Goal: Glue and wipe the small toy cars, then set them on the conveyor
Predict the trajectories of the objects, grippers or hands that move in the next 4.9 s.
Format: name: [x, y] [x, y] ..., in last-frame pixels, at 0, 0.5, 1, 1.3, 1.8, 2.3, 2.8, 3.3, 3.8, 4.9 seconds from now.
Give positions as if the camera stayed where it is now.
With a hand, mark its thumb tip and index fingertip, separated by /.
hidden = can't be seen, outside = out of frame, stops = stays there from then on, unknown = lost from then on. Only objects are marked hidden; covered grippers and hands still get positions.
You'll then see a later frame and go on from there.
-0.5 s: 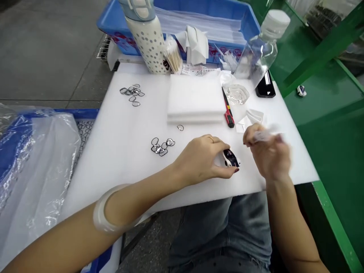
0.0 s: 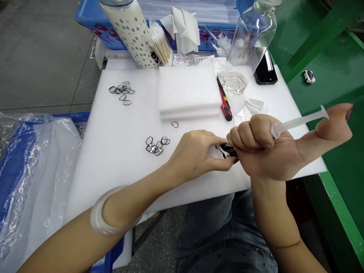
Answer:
white and black toy car: [227, 150] [227, 150] [227, 150] [227, 150] [228, 157] stops
white and black toy car: [308, 77] [308, 77] [308, 77] [308, 77] [308, 77] [318, 92] [313, 89] [302, 97] [289, 107] [289, 107]
glue syringe: [275, 131] [274, 132] [276, 135] [275, 136] [239, 23] [204, 63] stops
white wiping cloth: [250, 110] [250, 110] [250, 110] [250, 110] [250, 110] [250, 110] [250, 110] [254, 119] [226, 146] hidden
left hand: [232, 157]/[232, 149] [231, 157]/[230, 151] [229, 155]/[228, 153] [229, 155]/[228, 152] [229, 171]/[227, 143] [221, 171]/[231, 142] [222, 175]/[232, 141] [239, 169]/[237, 132] [211, 108]/[211, 144] [149, 135]/[144, 137]

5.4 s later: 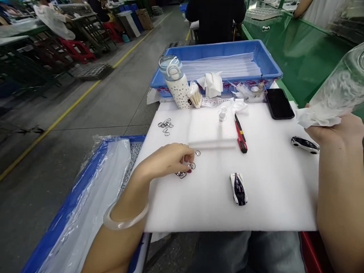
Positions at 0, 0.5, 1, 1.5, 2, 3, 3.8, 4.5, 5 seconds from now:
white and black toy car: [238, 189] [238, 189] [238, 189] [238, 189] [238, 189] [238, 189] [236, 175] stops
white wiping cloth: [316, 118] [317, 117] [320, 77] [251, 125] [236, 187] [239, 168] [248, 179] [250, 171] [250, 172]
clear plastic bottle with white cap: [340, 85] outside [276, 108] [269, 103] stops
small black-rimmed clear window piece: [192, 166] [194, 165] [206, 152] [213, 150] [219, 154] [221, 166] [237, 179] [237, 178] [234, 174]
left hand: [189, 169]/[188, 165] [195, 164]/[193, 167] [210, 156]/[208, 154] [207, 152]/[215, 154] [223, 156]/[225, 150] [223, 166]/[222, 159] [234, 178]/[238, 177] [236, 180]/[238, 174] [232, 178]/[236, 169]
right hand: [335, 108]/[328, 94] [332, 105]/[337, 95] [310, 79]/[322, 69] [228, 139]/[245, 148] [219, 151]/[224, 167] [252, 171]/[241, 176] [244, 191]/[254, 183] [241, 174]/[251, 181] [240, 174]/[246, 180]

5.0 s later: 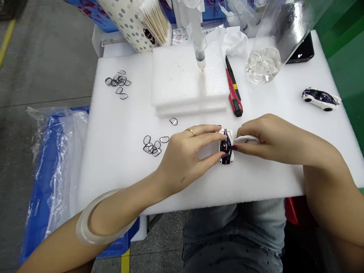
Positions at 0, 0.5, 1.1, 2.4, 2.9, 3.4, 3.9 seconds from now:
white and black toy car: [226, 146] [226, 151] [221, 153] [246, 143] outside stops
white and black toy car: [320, 99] [320, 99] [320, 99] [320, 99] [320, 99] [219, 153] [229, 155]
white wiping cloth: [245, 140] [245, 137] [244, 141] [259, 106] [259, 106] [259, 106] [266, 109]
left hand: [223, 150]/[228, 138] [225, 161]/[234, 133] [222, 159]/[222, 138] [205, 168]/[213, 133] [206, 164]/[218, 135] [209, 170]/[204, 152] [229, 175]/[242, 140]
right hand: [234, 145]/[240, 151] [234, 140]/[237, 147] [228, 151]/[239, 151] [245, 144]/[237, 112] [340, 113]/[352, 87] [234, 151]/[211, 148] [331, 63]/[301, 112]

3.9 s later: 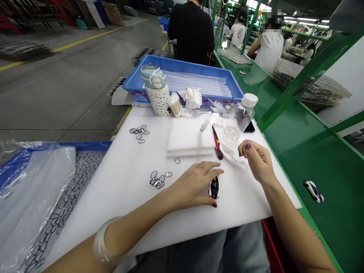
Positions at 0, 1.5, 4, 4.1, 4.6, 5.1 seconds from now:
white and black toy car: [214, 187] [210, 186] [209, 180] [212, 183] [207, 184] [207, 184]
glue syringe: [205, 124] [206, 127] [249, 147] [246, 136] [206, 125] [206, 125]
white wiping cloth: [234, 155] [230, 158] [230, 158] [230, 158] [227, 149] [243, 147]
left hand: [215, 204]/[223, 175] [209, 201]/[216, 179] [213, 187]/[213, 174] [214, 193]/[213, 174] [196, 181]/[198, 172] [167, 174]/[163, 176]
right hand: [246, 144]/[244, 159] [197, 128]/[199, 134] [244, 136]/[245, 155] [267, 112]/[252, 137] [226, 141]/[231, 148] [251, 132]/[251, 138]

